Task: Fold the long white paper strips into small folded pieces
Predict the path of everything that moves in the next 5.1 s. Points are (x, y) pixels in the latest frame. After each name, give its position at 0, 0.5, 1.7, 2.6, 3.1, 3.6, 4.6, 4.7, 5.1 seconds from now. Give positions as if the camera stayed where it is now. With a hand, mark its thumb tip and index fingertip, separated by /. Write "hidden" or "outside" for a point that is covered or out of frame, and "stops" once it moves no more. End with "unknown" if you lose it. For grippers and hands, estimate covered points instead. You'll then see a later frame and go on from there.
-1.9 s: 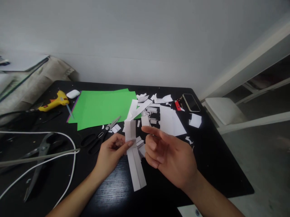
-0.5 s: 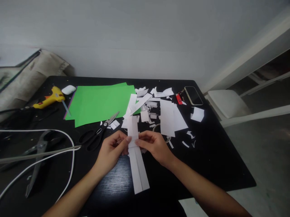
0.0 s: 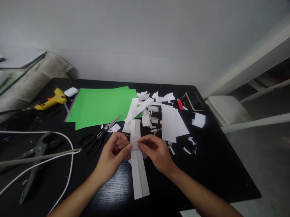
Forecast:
long white paper strip: (137, 157) (134, 146) (136, 143) (139, 148) (135, 143) (134, 139) stops
small folded white paper piece: (135, 146) (143, 135) hidden hidden hidden hidden hidden hidden hidden
left hand: (132, 144)/(128, 143) (132, 146)/(131, 143) (133, 149)/(134, 147) (127, 145)/(127, 144) (125, 139)/(125, 140) (120, 136)/(122, 141) (122, 136)/(123, 136) (122, 136)/(122, 136) (120, 135)/(120, 139)
right hand: (137, 145)/(138, 143) (146, 134)/(147, 129) (138, 148)/(136, 145) (135, 153)/(137, 136) (139, 146)/(142, 139) (144, 139)/(146, 135) stops

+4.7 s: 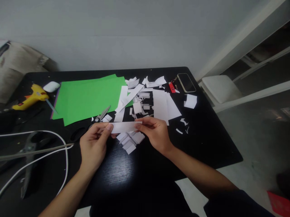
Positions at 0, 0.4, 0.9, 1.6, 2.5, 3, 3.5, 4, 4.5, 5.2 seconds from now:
long white paper strip: (125, 127) (123, 128) (126, 125) (127, 129) (134, 144) (131, 147) (125, 146) (123, 150) (131, 133) (128, 134)
left hand: (112, 126)/(113, 125) (110, 125)/(111, 129) (115, 125)/(115, 128) (113, 125)/(114, 127) (123, 132)/(122, 138) (123, 134)/(125, 128) (123, 132)/(124, 129) (122, 131)/(123, 130) (124, 132)/(128, 132) (124, 133)/(125, 136)
right hand: (133, 125)/(135, 120) (132, 126)/(134, 122) (134, 122)/(137, 119) (132, 133)/(134, 127) (130, 131)/(129, 128) (131, 129)/(129, 128) (128, 134)/(126, 129) (128, 135)/(127, 130) (129, 129)/(133, 132) (127, 133)/(131, 135)

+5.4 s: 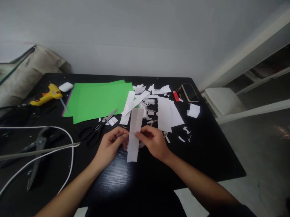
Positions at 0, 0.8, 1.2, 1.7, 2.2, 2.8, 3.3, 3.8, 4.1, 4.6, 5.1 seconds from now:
long white paper strip: (135, 135) (142, 132) (137, 133) (137, 134) (131, 139) (135, 138) (142, 146) (137, 145) (135, 145) (132, 147) (132, 150)
small folded white paper piece: hidden hidden (127, 127) (123, 127) (128, 129) (122, 129) (127, 131) (130, 135) (130, 137) stops
left hand: (129, 134)/(130, 136) (127, 134)/(128, 134) (127, 132)/(127, 127) (124, 129)/(121, 127) (128, 130)/(124, 132) (119, 126)/(119, 125) (124, 130)/(122, 124) (128, 134)/(127, 131) (128, 135)/(128, 133) (129, 138)/(128, 137) (130, 139)/(129, 137)
right hand: (134, 133)/(137, 135) (143, 125)/(139, 123) (137, 129)/(134, 129) (136, 130)/(134, 127) (134, 135)/(132, 129) (136, 132)/(136, 131) (141, 129)/(136, 130) (136, 135)/(136, 128) (134, 138)/(135, 132) (133, 139)/(135, 134) (133, 139)/(134, 134)

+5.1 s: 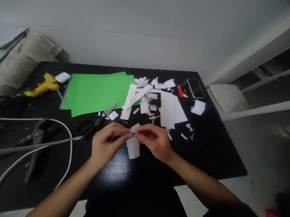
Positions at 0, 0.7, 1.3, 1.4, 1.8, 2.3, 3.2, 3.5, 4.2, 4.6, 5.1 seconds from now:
long white paper strip: (133, 146) (136, 146) (140, 154) (141, 155) (141, 152) (141, 142) (137, 149) (136, 147) (134, 136) (124, 132) (128, 124)
small folded white paper piece: (133, 133) (134, 132) (132, 144) (132, 144) (132, 145) (135, 135) (135, 136) (134, 136) (140, 129) (138, 131) (140, 129)
left hand: (130, 135)/(130, 133) (131, 135)/(130, 134) (136, 157)/(139, 136) (136, 158)/(138, 138) (137, 158)/(137, 139) (132, 136)/(132, 133) (130, 135)/(132, 132) (131, 133)/(132, 132) (134, 135)/(134, 125) (127, 130)/(125, 125) (123, 126)/(119, 114)
right hand: (135, 136)/(135, 131) (134, 135)/(135, 132) (135, 143)/(141, 128) (134, 144)/(140, 128) (132, 149)/(136, 132) (134, 134)/(140, 121) (135, 133)/(136, 130) (135, 134)/(135, 130) (137, 130)/(139, 127) (136, 134)/(136, 128) (137, 129)/(138, 124)

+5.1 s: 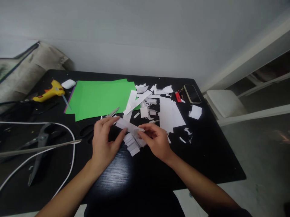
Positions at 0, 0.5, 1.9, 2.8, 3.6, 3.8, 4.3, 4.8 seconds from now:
long white paper strip: (129, 127) (132, 137) (132, 139) (132, 139) (132, 140) (131, 140) (126, 140) (126, 141)
small folded white paper piece: (140, 132) (138, 134) (137, 137) (137, 136) (137, 137) (136, 137) (134, 138) (133, 138)
left hand: (124, 129)/(121, 118) (134, 140)/(137, 130) (133, 143)/(137, 130) (133, 142)/(137, 130) (135, 142)/(136, 131) (135, 142)/(135, 132) (134, 142)/(134, 134) (135, 143)/(134, 135)
right hand: (138, 133)/(138, 128) (134, 138)/(137, 132) (136, 138)/(139, 136) (134, 142)/(138, 134) (134, 139)/(139, 130) (134, 139)/(139, 130) (136, 140)/(136, 133) (134, 143)/(137, 137)

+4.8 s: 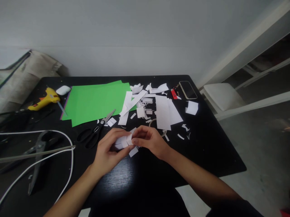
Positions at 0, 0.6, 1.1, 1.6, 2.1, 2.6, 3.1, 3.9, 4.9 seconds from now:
long white paper strip: (122, 142) (122, 143) (124, 141) (127, 149) (129, 150) (130, 152) (131, 151) (132, 152) (132, 155)
left hand: (132, 144)/(130, 136) (131, 143)/(130, 136) (128, 142)/(129, 134) (127, 139)/(130, 130) (125, 138)/(126, 136) (126, 139)/(126, 138) (126, 140)/(125, 140) (126, 141)/(124, 141) (127, 141)/(124, 143)
right hand: (130, 144)/(133, 137) (130, 144)/(133, 139) (130, 139)/(132, 138) (132, 138)/(133, 135) (131, 139)/(131, 134) (131, 139)/(133, 137) (131, 139)/(132, 132) (131, 138)/(132, 136) (131, 141)/(129, 139)

